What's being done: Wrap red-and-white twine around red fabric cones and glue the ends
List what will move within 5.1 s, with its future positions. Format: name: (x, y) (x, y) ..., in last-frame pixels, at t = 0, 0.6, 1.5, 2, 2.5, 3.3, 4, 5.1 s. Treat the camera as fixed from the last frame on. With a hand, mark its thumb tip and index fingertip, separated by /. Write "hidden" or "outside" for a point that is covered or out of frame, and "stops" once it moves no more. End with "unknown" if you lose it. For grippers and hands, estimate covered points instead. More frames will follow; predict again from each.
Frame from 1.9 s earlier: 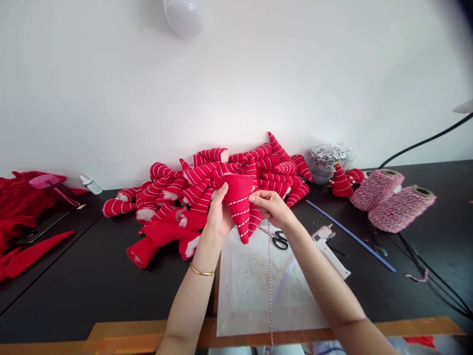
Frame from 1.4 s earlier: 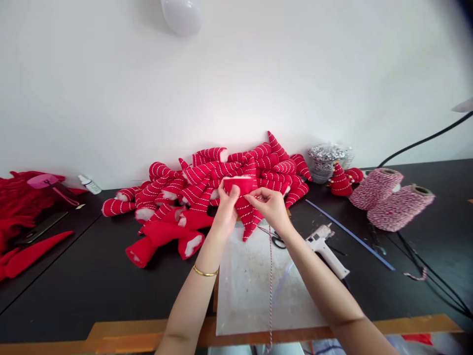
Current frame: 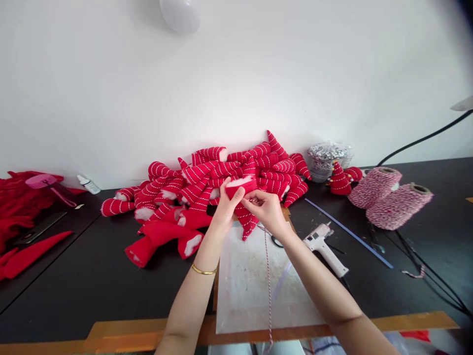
red stuffed fabric cone: (243, 204) (240, 206) (249, 194) (242, 200) (241, 200) (238, 203) (246, 210) (274, 190)
red-and-white twine strand: (268, 271) (270, 269) (272, 268) (281, 269) (276, 269) (284, 270) (286, 270) hidden
left hand: (241, 187)/(231, 177) (237, 185)/(238, 177) (255, 199)/(236, 175) (251, 198)/(246, 185) (241, 191)/(247, 183) (243, 191)/(243, 188) (257, 196)/(233, 176) (269, 207)/(254, 175)
right hand: (241, 198)/(245, 203) (254, 191)/(257, 197) (254, 187)/(257, 192) (259, 186)/(262, 190) (261, 184)/(259, 184) (259, 188)/(260, 187) (255, 190)/(254, 187) unknown

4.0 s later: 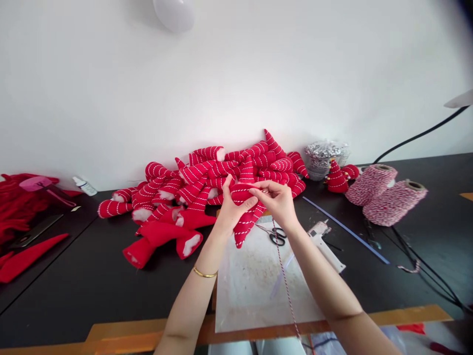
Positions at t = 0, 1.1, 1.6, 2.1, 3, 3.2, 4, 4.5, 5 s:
red stuffed fabric cone: (244, 209) (271, 189) (272, 188) (244, 217) (234, 211) (238, 212) (236, 213) (243, 217) (248, 215)
left hand: (254, 195)/(230, 175) (266, 206)/(251, 174) (266, 205)/(251, 175) unknown

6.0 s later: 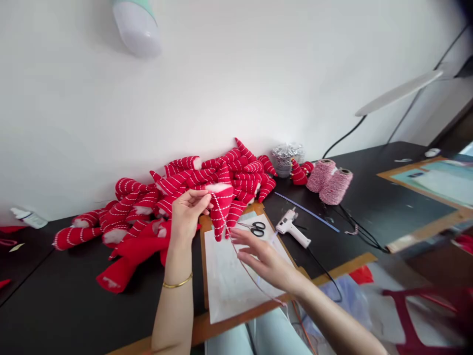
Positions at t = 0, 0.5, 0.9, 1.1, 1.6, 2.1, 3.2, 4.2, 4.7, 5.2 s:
red stuffed fabric cone: (220, 207) (257, 333) outside outside (253, 316) (227, 318) (210, 299) (209, 307) outside (113, 346)
red-and-white twine strand: (243, 265) (293, 352) outside outside outside outside outside outside outside outside
black-handled scissors: (254, 228) (254, 228) (254, 228) (254, 228) (254, 228) (258, 234) outside outside (235, 277) (236, 278)
left hand: (213, 197)/(208, 196) (257, 304)/(250, 300) outside outside (244, 334)/(234, 333) (217, 322)/(210, 323) (210, 312)/(204, 319) (200, 322)/(195, 331) outside (122, 345)/outside
right hand: (243, 247)/(234, 229) (269, 302)/(255, 298) outside outside (298, 244)/(291, 235) (253, 230)/(265, 238) outside outside (233, 273)/(230, 273) (300, 236)/(297, 229)

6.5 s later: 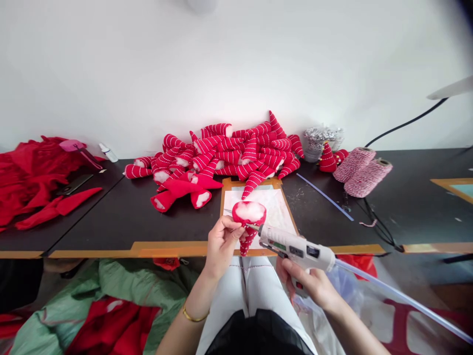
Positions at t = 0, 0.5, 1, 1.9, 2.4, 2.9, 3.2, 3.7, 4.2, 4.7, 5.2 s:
red stuffed fabric cone: (248, 223) (248, 224) (247, 226) (246, 227) (242, 230) (235, 229) (244, 229) stops
white hot glue gun: (294, 250) (294, 250) (287, 254) (290, 251) (294, 237) (287, 236) (272, 233) (263, 230) stops
left hand: (243, 227)/(236, 231) (243, 228)/(236, 231) (239, 224)/(232, 229) (239, 224)/(232, 229) (242, 220)/(238, 220) (233, 210)/(233, 214) (237, 212)/(235, 216) (241, 211)/(238, 218) stops
right hand: (281, 259)/(285, 280) (281, 258)/(287, 287) (273, 263)/(273, 274) (273, 260)/(272, 269) (281, 248)/(277, 251) (275, 245)/(271, 248) (259, 241)/(258, 241) (251, 236)/(252, 241) (253, 234)/(253, 243) (252, 233)/(254, 248) (253, 233)/(255, 247)

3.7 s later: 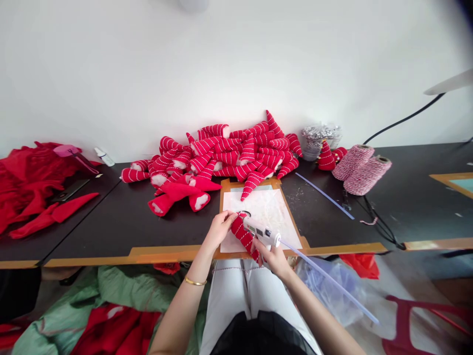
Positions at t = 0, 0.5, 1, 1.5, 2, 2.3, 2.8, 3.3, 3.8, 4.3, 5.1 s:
red stuffed fabric cone: (245, 235) (244, 235) (245, 234) (245, 234) (245, 234) (245, 233) (252, 239) (255, 240) (247, 229) (243, 237) (251, 230)
white hot glue gun: (262, 234) (263, 232) (263, 231) (263, 232) (263, 232) (265, 232) (269, 211) (271, 210) (277, 206) (303, 220) (285, 231)
left hand: (240, 213)/(238, 220) (240, 214)/(239, 220) (240, 213)/(239, 220) (241, 213)/(239, 220) (240, 214)/(239, 220) (241, 214)/(240, 219) (248, 221)/(246, 224) (249, 222)/(250, 223) (234, 216)/(232, 214) (259, 254)/(270, 247) (250, 211)/(245, 207)
right hand: (251, 239)/(252, 244) (253, 237)/(253, 246) (252, 236)/(254, 251) (252, 235)/(255, 249) (253, 235)/(257, 251) (255, 236)/(256, 249) (252, 218)/(255, 218) (253, 217)/(258, 217) (265, 211)/(267, 209) (288, 221)/(289, 223) (269, 234)/(268, 235)

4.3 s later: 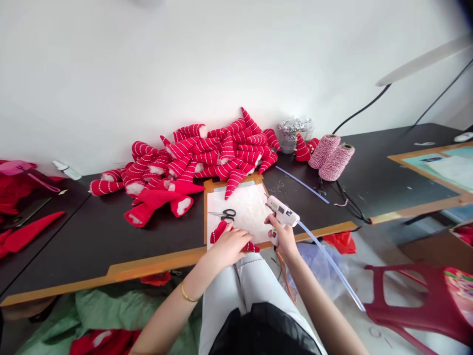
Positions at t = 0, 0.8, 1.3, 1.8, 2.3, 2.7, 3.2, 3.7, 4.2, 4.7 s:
red stuffed fabric cone: (228, 237) (235, 228) (237, 229) (234, 228) (233, 229) (233, 229) (234, 230) (234, 230) (235, 231) (239, 233)
white hot glue gun: (282, 212) (266, 225) (258, 226) (255, 230) (253, 228) (253, 228) (254, 230) (254, 230) (256, 230) (251, 201)
left hand: (245, 250)/(255, 242) (232, 210)/(227, 206) (230, 211)/(231, 208) (224, 209)/(226, 212) (225, 207)/(227, 211) (225, 207)/(227, 211) (226, 206)/(227, 211) (226, 207)/(228, 211) (229, 210)/(229, 214) (234, 214)/(225, 214)
right hand: (269, 215)/(271, 216) (251, 230)/(251, 231) (245, 233)/(248, 233) (241, 236)/(244, 240) (240, 235)/(242, 237) (240, 236)/(243, 239) (241, 236)/(244, 241) (240, 236)/(242, 236) (242, 237)/(246, 242) (237, 207)/(241, 207)

